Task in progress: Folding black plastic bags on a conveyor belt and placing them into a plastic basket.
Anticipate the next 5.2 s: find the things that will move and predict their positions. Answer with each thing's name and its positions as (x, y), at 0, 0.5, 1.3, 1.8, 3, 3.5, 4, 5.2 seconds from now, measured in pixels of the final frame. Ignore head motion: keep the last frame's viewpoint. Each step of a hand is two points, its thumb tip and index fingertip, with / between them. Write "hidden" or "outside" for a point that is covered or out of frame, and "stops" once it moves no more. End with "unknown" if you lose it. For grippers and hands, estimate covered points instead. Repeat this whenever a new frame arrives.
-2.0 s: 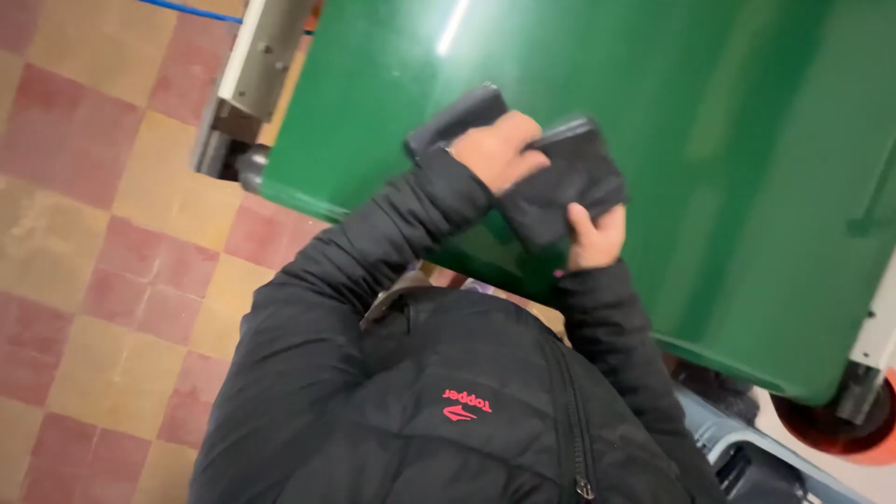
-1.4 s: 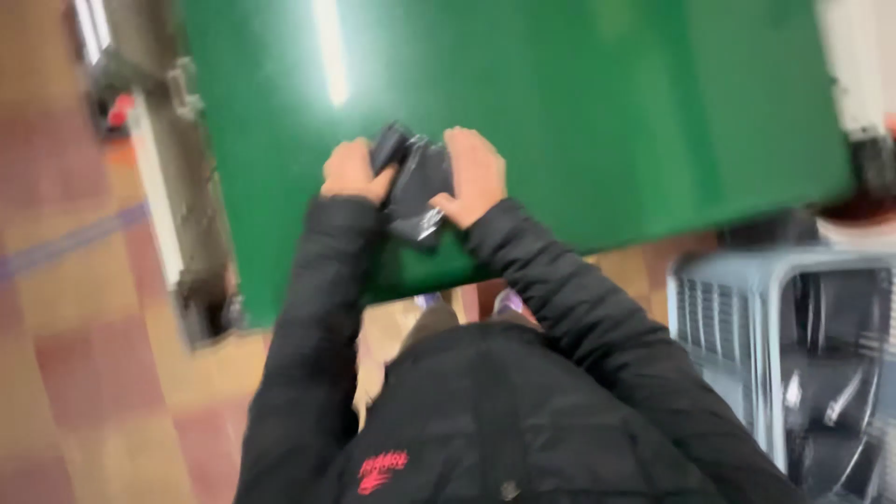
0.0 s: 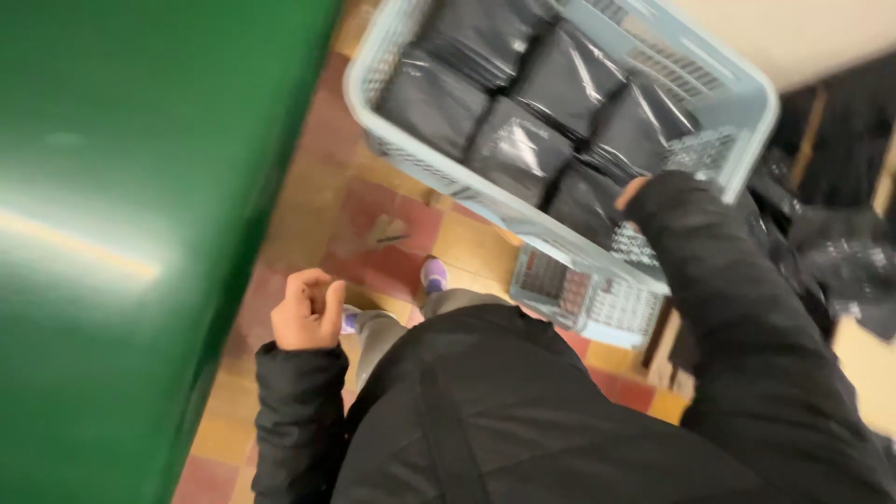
black plastic bag: hidden outside (109, 368) (101, 357) (78, 361) (80, 458) (179, 463) hidden
black plastic bag: hidden (336, 41) (336, 41) (336, 41) (336, 41) (336, 41) (336, 41) (387, 193)
left hand: (341, 285)/(329, 283) (281, 377)/(287, 386) (273, 414)/(245, 410) (70, 436)/(69, 425) (44, 358)/(69, 315) (117, 471)/(47, 489) (221, 444)/(244, 429) (478, 300)/(484, 273)
right hand: (618, 203)/(623, 201) (338, 352)/(313, 341) (324, 349)/(276, 354) (152, 287)/(133, 288) (36, 299)/(28, 301) (194, 373)/(181, 383) (283, 431)/(253, 440) (484, 296)/(476, 270)

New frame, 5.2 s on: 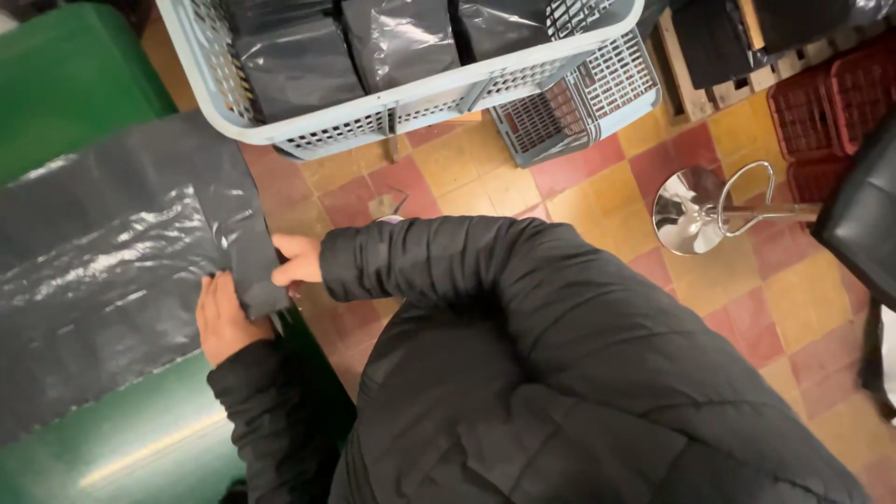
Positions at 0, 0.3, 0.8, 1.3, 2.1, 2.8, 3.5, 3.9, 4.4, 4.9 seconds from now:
black plastic bag: (126, 266) (130, 342) (89, 308) (116, 287) (95, 290) (89, 297) (137, 202) (111, 412) (168, 460) (161, 501)
left hand: (257, 295)/(228, 271) (258, 420)/(244, 370) outside outside outside/(3, 412) (123, 395)/(112, 396) (12, 330)/outside outside outside outside
right hand: (276, 281)/(256, 263) (277, 228)/(254, 194) outside outside (10, 329)/outside (110, 400)/(64, 415) (140, 255)/(146, 245) outside outside outside

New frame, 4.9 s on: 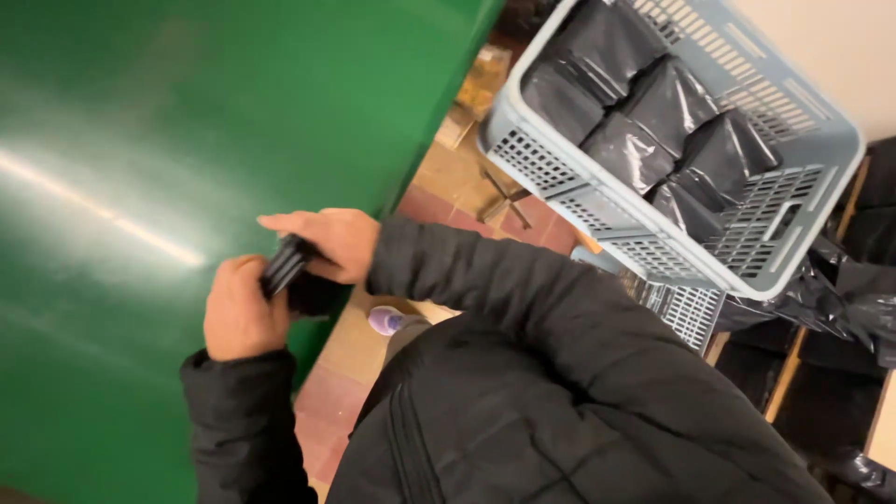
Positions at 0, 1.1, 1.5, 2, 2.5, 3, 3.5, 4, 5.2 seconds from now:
black plastic bag: (291, 273) (645, 146) hidden hidden hidden hidden hidden hidden hidden
black plastic bag: (302, 277) (642, 137) hidden hidden hidden hidden hidden hidden hidden
black plastic bag: hidden hidden outside outside outside outside (111, 320) (62, 312) (182, 345)
left hand: (277, 281)/(259, 259) (357, 306)/(366, 312) (350, 350)/(347, 360) (312, 377)/(267, 372) (298, 381)/(259, 372) (271, 423)/(263, 412) (145, 343)/(161, 347) (118, 340)/(104, 349) (229, 380)/(222, 375)
right hand: (309, 264)/(266, 217) (611, 135)/(593, 133) (443, 248)/(432, 225) (333, 322)/(286, 297) (341, 327)/(283, 302) (351, 301)/(335, 302) (137, 198)/(133, 190) (135, 200)/(113, 176) (242, 356)/(208, 355)

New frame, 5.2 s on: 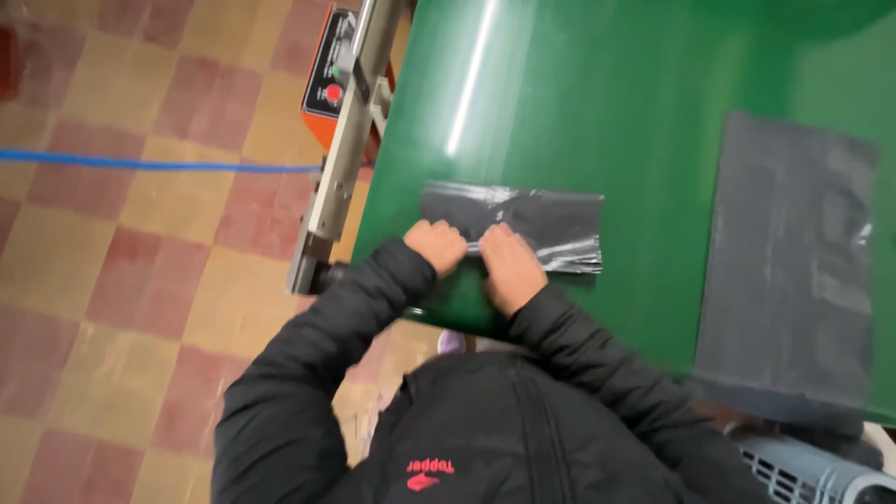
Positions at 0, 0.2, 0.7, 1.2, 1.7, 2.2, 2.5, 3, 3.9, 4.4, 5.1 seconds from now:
black plastic bag: (515, 228) (525, 242) (520, 219) (518, 234) (518, 234) (518, 234) (518, 234) (518, 234) (518, 234) (518, 234) (560, 190)
black plastic bag: (788, 266) (788, 266) (788, 266) (782, 257) (819, 268) (768, 254) (791, 248) (777, 263) (814, 313) (823, 322) (576, 228)
left hand: (456, 260)/(457, 252) (487, 266)/(487, 262) (488, 198)/(471, 196) (649, 334)/(685, 305) (774, 329)/(801, 324) (718, 185)/(696, 185) (747, 184)/(737, 176) (736, 213)/(750, 229) (718, 331)/(709, 323) (791, 299)/(771, 284) (554, 208)/(544, 192)
right hand: (496, 269)/(491, 243) (501, 295)/(488, 277) (551, 277)/(534, 269) (714, 375)/(693, 363) (853, 414)/(861, 402) (859, 232)/(883, 221) (852, 217)/(884, 192) (870, 258)/(876, 257) (744, 345)/(750, 317) (792, 359)/(788, 349) (596, 248)/(601, 228)

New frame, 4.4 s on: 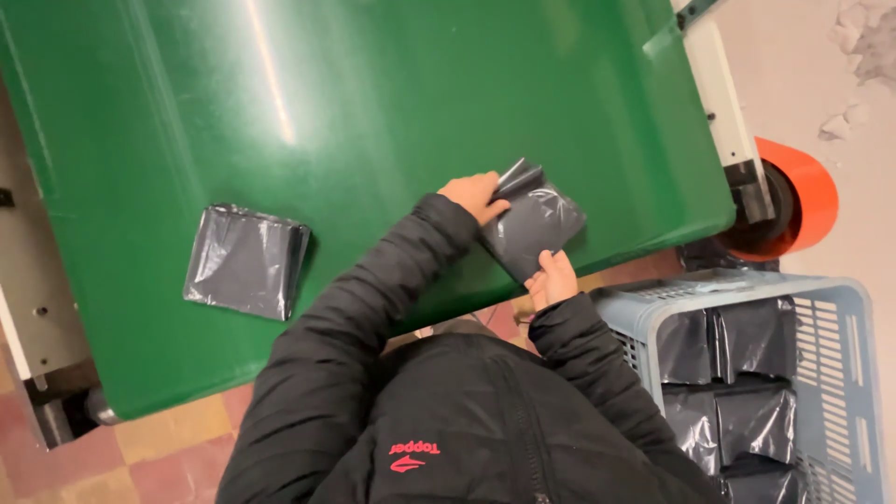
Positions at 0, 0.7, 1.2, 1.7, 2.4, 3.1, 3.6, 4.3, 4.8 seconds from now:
black plastic bag: (246, 262) (198, 217) (217, 238) (381, 321) (574, 277) hidden hidden hidden hidden
black plastic bag: (532, 221) (262, 232) (245, 252) (388, 338) (576, 279) hidden hidden hidden hidden
left hand: (509, 206)/(493, 195) (190, 240)/(172, 226) (210, 234)/(174, 227) (365, 311)/(368, 291) (439, 316)/(441, 291) (373, 377)/(361, 360) (339, 388)/(325, 388) (323, 394)/(292, 369) (309, 367)/(309, 357)
right hand: (544, 252)/(540, 244) (291, 247)/(289, 221) (254, 259)/(263, 225) (402, 312)/(402, 270) (565, 327)/(575, 317) unknown

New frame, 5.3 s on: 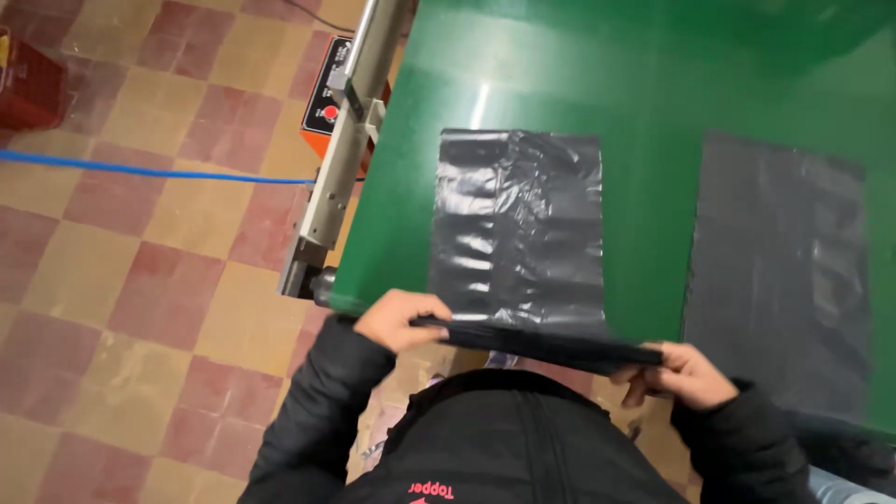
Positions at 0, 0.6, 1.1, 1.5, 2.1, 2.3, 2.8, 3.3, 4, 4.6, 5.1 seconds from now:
black plastic bag: (519, 252) (536, 198) (540, 177) (514, 196) (514, 243) (506, 249) (508, 246) (514, 248) (481, 261) stops
black plastic bag: (778, 277) (778, 277) (778, 277) (778, 277) (778, 277) (778, 277) (778, 277) (778, 277) (780, 248) (807, 276) (787, 251)
left hand: (443, 331)/(446, 316) (442, 177)/(430, 166) (489, 196)/(486, 172) (426, 181)/(476, 195) (453, 227)/(438, 199) (518, 245)/(515, 209) (461, 284)/(463, 238) (480, 239)/(481, 238) (687, 354)/(706, 338) (779, 327)/(806, 318) (714, 189)/(695, 183)
right hand: (647, 367)/(620, 356) (571, 200)/(592, 192) (563, 209)/(571, 197) (559, 223)/(558, 221) (558, 287)/(555, 264) (504, 241)/(517, 204) (541, 261)/(553, 225) (530, 280)/(525, 274) (739, 379)/(724, 368) outside (861, 238)/(890, 226)

